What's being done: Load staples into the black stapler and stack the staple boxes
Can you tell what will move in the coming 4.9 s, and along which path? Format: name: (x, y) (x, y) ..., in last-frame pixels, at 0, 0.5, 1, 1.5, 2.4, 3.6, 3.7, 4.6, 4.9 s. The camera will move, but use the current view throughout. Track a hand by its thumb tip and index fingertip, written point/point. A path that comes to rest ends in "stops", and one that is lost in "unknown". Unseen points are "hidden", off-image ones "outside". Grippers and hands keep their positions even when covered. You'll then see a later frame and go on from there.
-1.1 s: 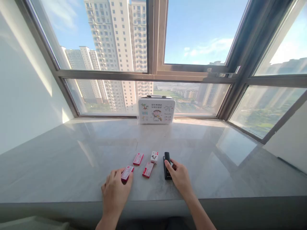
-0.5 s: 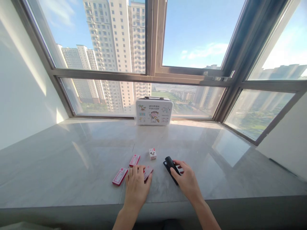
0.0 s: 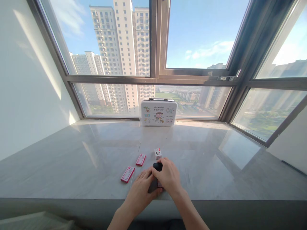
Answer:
black stapler: (155, 175) (177, 169) (176, 165) (157, 163) (172, 168) (172, 168) (172, 168) (169, 164) (169, 164)
pink staple box: (160, 187) (165, 182) (165, 180) (163, 183) (163, 183) (168, 179) stops
left hand: (160, 189)/(161, 172) (161, 188)/(161, 178) (167, 184)/(165, 170) (157, 169)/(156, 164) (152, 173)/(154, 168) (152, 172)/(152, 163) (153, 172)/(154, 165) (156, 173)/(154, 168) (155, 173)/(153, 169)
right hand: (155, 166)/(157, 164) (187, 159)/(186, 159) (183, 149)/(179, 147) (154, 163)/(154, 157) (192, 173)/(192, 172) (177, 177)/(180, 180) stops

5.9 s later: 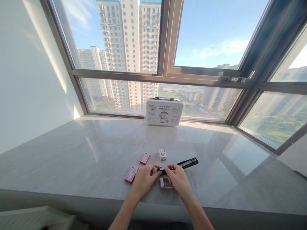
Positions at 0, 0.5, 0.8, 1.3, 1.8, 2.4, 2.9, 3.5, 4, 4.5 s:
pink staple box: (166, 183) (166, 183) (166, 183) (166, 183) (166, 184) (168, 183) (171, 183) (172, 183) (174, 185) (143, 175)
left hand: (161, 172)/(160, 169) (161, 172)/(160, 169) (161, 171)/(161, 169) (161, 170)/(160, 169) (165, 189)/(164, 180) (164, 190)/(161, 179) (165, 181)/(163, 188) (168, 179)/(167, 174) (177, 191)/(175, 184) (145, 175)/(144, 160)
right hand: (166, 166)/(166, 169) (165, 165)/(166, 170) (163, 164)/(164, 169) (174, 168)/(175, 173) (168, 181)/(169, 183) (175, 180)/(177, 183) (179, 180)/(185, 193) (179, 162)/(179, 161) (171, 170)/(175, 168) (176, 170)/(180, 168)

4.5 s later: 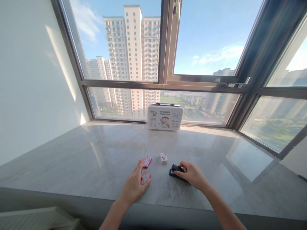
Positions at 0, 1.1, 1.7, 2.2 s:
black stapler: (178, 172) (139, 171) (135, 169) (136, 169)
pink staple box: (145, 177) hidden (129, 174) (127, 174)
pink staple box: (147, 162) (131, 162) (126, 160) (126, 162)
small white staple box: (164, 158) (135, 162) (131, 161) (131, 162)
left hand: (147, 177)/(146, 162) (134, 172)/(137, 164) (127, 166)/(132, 160) (166, 179)/(169, 169)
right hand: (176, 171)/(180, 170) (140, 167)/(138, 170) (136, 165)/(133, 172) (174, 167)/(174, 159)

